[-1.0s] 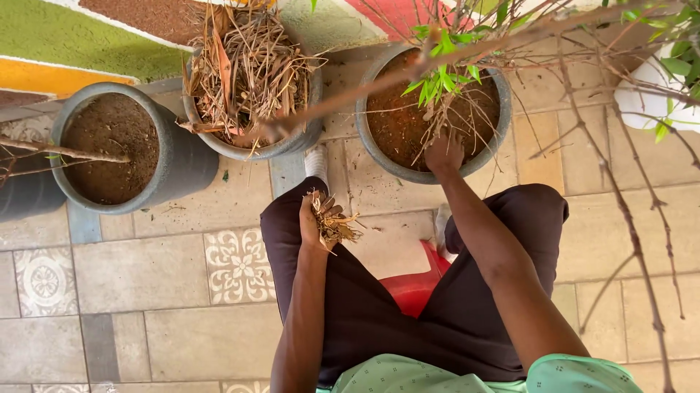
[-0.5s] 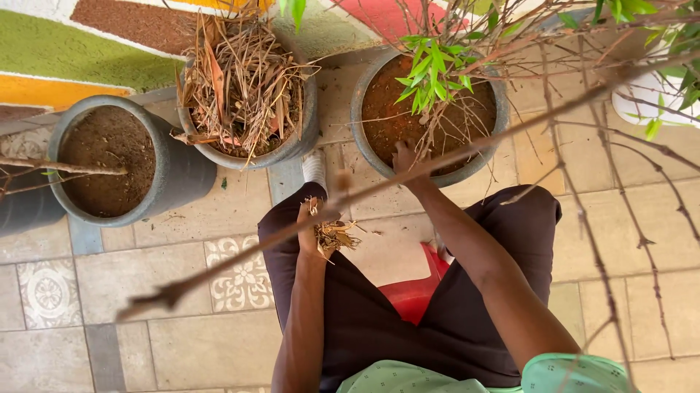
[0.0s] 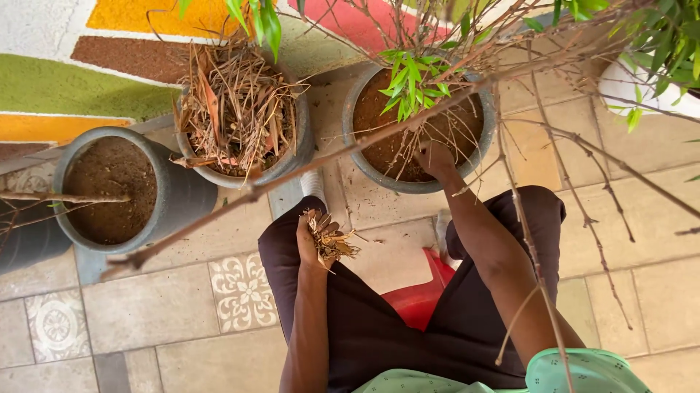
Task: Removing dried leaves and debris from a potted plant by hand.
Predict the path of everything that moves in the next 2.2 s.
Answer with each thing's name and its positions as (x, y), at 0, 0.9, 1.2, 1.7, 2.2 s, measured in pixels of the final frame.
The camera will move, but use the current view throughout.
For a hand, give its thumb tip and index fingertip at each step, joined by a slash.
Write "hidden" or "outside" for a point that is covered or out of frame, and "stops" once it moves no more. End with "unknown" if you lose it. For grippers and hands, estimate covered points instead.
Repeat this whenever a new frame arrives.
bunch of dried leaves and twigs: (330, 239) (327, 237) (327, 238) (326, 233) (356, 214)
left hand: (311, 211)/(313, 219) (312, 210)/(313, 217) (310, 207)/(312, 214) (309, 203)/(312, 211) (341, 185)/(350, 193)
right hand: (416, 156)/(420, 154) (414, 161)/(416, 158) (419, 148)/(424, 144) (422, 138)/(423, 136) (412, 146)/(413, 143)

